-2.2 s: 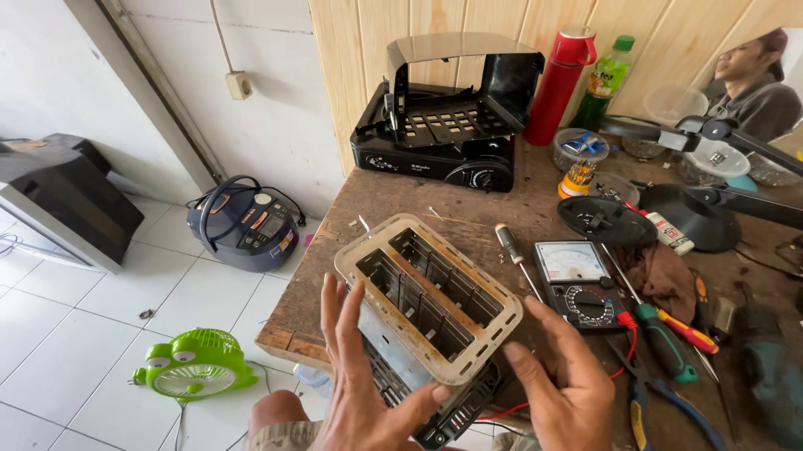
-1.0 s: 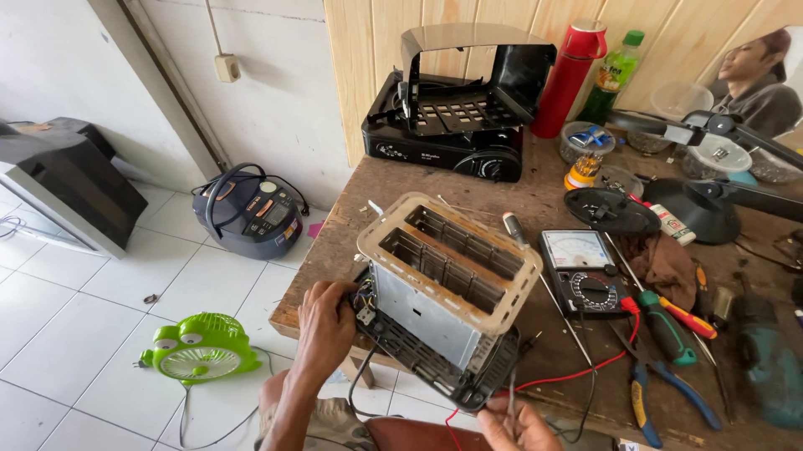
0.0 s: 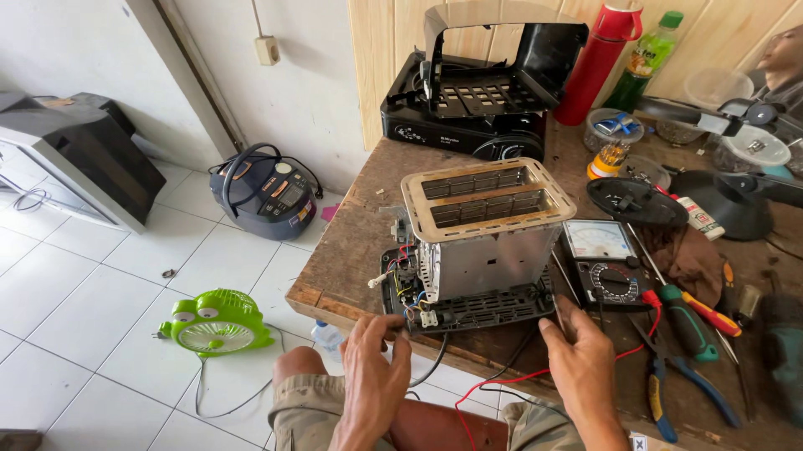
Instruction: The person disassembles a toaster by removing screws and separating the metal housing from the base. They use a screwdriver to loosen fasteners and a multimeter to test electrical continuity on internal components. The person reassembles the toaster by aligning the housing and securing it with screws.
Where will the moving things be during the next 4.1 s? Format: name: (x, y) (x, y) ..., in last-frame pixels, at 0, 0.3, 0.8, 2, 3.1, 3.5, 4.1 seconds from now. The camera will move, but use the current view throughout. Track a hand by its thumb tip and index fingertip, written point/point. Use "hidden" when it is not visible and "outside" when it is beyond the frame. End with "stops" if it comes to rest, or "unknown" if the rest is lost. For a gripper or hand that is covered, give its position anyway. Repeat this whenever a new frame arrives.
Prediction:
two-slot toaster without outer shell: (479, 247) (481, 246) (483, 247) (485, 265) (466, 245) (465, 241) (461, 238)
thin metal pry tool: (558, 316) (560, 318) (555, 319) (588, 321) (516, 173) (513, 166) (511, 159)
left hand: (402, 337)/(405, 321) (413, 313)/(413, 293) (426, 298)/(429, 300) (411, 280)/(382, 241) (407, 220)/(399, 209) (405, 217)/(396, 213) (406, 223)/(401, 222)
right hand: (545, 323)/(552, 295) (546, 324)/(552, 300) (540, 325)/(547, 299) (562, 315)/(584, 289) (490, 182)/(516, 167) (489, 174)/(512, 161) (488, 168)/(510, 155)

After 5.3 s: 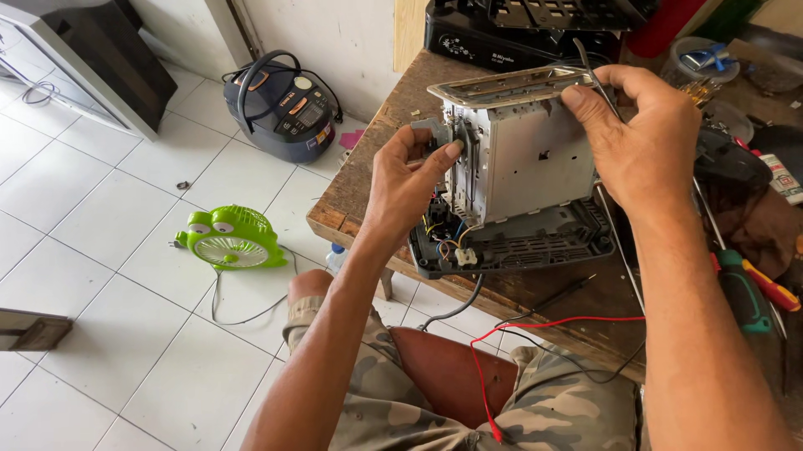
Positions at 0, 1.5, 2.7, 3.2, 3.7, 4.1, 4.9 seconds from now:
two-slot toaster without outer shell: (517, 172) (518, 177) (545, 202) (552, 212) (522, 212) (521, 210) (468, 186)
thin metal pry tool: (596, 79) (602, 92) (644, 226) (654, 258) (587, 304) (564, 313) (577, 238)
left hand: (456, 143)/(448, 142) (473, 127)/(484, 109) (521, 245)/(440, 100) (516, 264)/(444, 108) (414, 200)/(393, 141) (415, 200)/(431, 173) (443, 250)/(432, 274)
right hand: (569, 91)/(590, 80) (571, 101)/(592, 89) (596, 219)/(630, 187) (623, 249)/(664, 210) (565, 320)/(549, 297) (546, 326)/(535, 304) (558, 241)/(544, 224)

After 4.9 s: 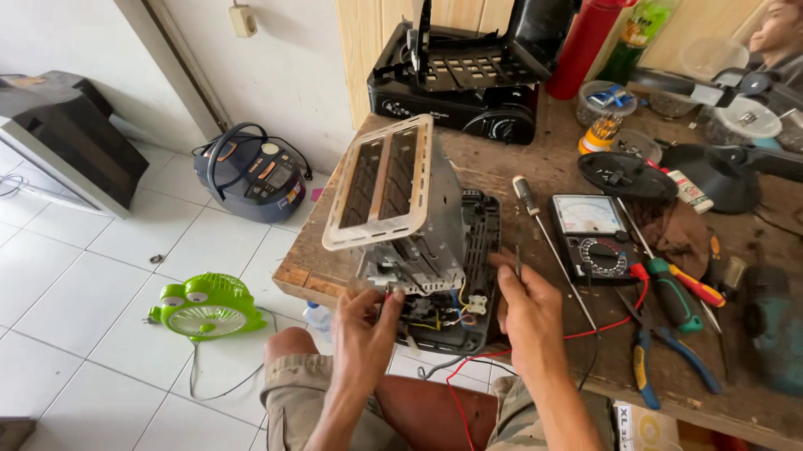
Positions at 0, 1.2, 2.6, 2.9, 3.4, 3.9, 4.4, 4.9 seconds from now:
two-slot toaster without outer shell: (414, 232) (487, 234) (534, 190) (535, 193) (533, 211) (537, 189) (518, 222) (508, 236)
thin metal pry tool: (517, 266) (557, 259) (655, 150) (653, 168) (646, 193) (658, 191) (617, 231) (578, 270)
left hand: (400, 292)/(394, 316) (483, 330)/(475, 322) (521, 290)/(518, 265) (513, 301)/(512, 274) (499, 305)/(492, 271) (527, 272)/(521, 231) (479, 215)/(456, 171) (470, 194)/(453, 161)
right hand: (501, 270)/(488, 257) (536, 258)/(546, 230) (625, 168)/(626, 158) (620, 179)/(622, 166) (616, 202)/(619, 182) (627, 197)/(627, 183) (595, 230)/(602, 197) (562, 280)/(571, 243)

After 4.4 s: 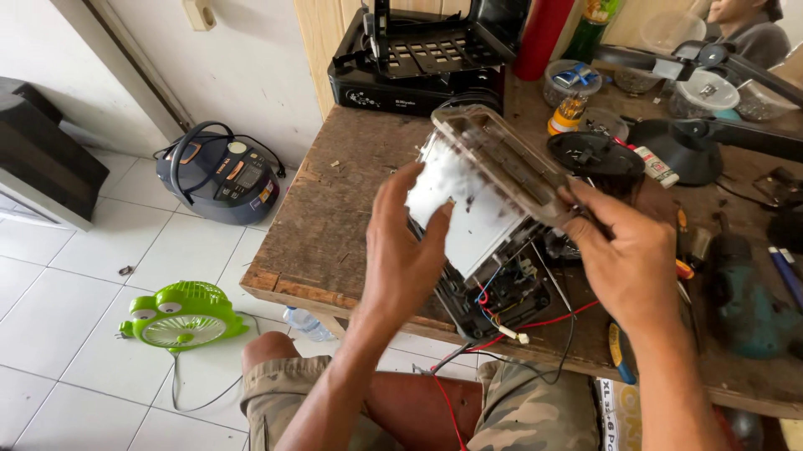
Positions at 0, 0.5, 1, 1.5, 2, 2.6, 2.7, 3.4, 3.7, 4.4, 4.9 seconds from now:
two-slot toaster without outer shell: (487, 210) (476, 226) (473, 234) (473, 230) (463, 233) (465, 234) (464, 233) (451, 236) (450, 227) (402, 202) (401, 197)
thin metal pry tool: (586, 213) (548, 256) (546, 280) (550, 275) (600, 242) (579, 217) (581, 218) (570, 290) (542, 312) (526, 305) (526, 305)
left hand: (445, 205)/(419, 161) (434, 184)/(417, 150) (430, 194)/(419, 152) (424, 187)/(415, 155) (490, 274)/(453, 204) (459, 297)/(487, 260) (464, 298)/(470, 235) (452, 344)/(446, 340) (431, 336)/(428, 334) (321, 266)/(332, 267) (317, 250)/(306, 227)
right hand: (565, 213)/(569, 179) (533, 268)/(540, 228) (524, 293)/(535, 248) (523, 293)/(537, 241) (572, 268)/(570, 242) (550, 240)/(544, 224) (558, 241)/(548, 227) (560, 295)/(549, 284) (532, 311)/(524, 305) (521, 315)/(515, 305) (520, 315)/(515, 305)

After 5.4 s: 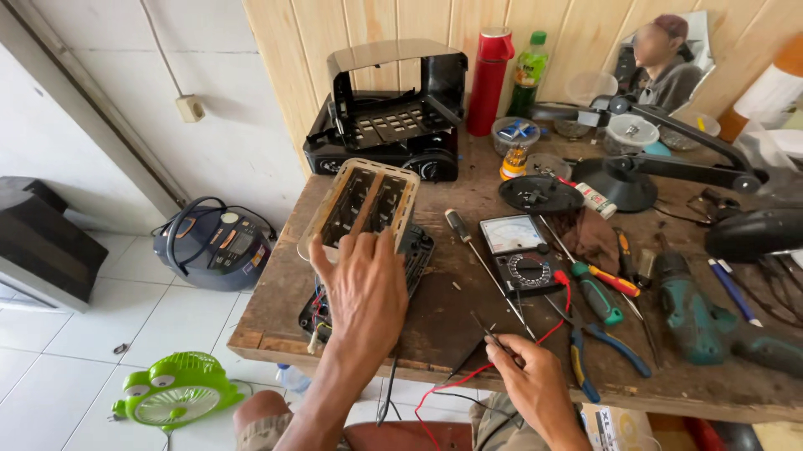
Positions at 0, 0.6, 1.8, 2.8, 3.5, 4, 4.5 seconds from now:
two-slot toaster without outer shell: (364, 244) (386, 282) stops
thin metal pry tool: (493, 338) (514, 316) (468, 309) (467, 307) (468, 306) (469, 306) (477, 305)
left hand: (393, 258)/(392, 242) (378, 338)/(394, 305) (421, 313)/(415, 298) stops
right hand: (489, 345)/(485, 345) (508, 327)/(498, 316) (468, 316)/(461, 298) (465, 314)/(464, 302) (470, 313)/(474, 315) (469, 313)/(479, 320) (475, 309)/(481, 313)

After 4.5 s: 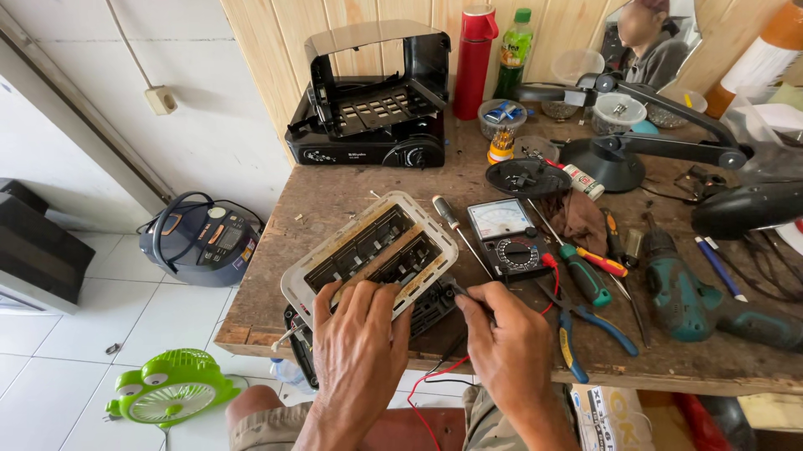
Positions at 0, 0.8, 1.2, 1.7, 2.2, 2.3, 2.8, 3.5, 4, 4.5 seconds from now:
thin metal pry tool: (464, 293) (480, 288) (460, 282) (454, 270) (463, 253) (463, 249) (460, 240) (446, 224) (465, 227) (455, 260)
left hand: (411, 306)/(400, 293) (413, 304)/(400, 292) (412, 300)/(396, 290) (416, 272)/(414, 274) (428, 284)/(410, 279) (426, 282)/(408, 280) (417, 265)/(400, 267) (407, 252)/(394, 245) (410, 257)/(401, 247) (349, 313)/(314, 265)
right hand: (462, 298)/(468, 301) (480, 301)/(485, 304) (462, 291)/(466, 293) (462, 277)/(463, 275) (471, 254)/(467, 255) (468, 253)/(463, 253) (467, 244)/(458, 241) (455, 222)/(446, 220) (470, 231)/(461, 226) (436, 274)/(442, 231)

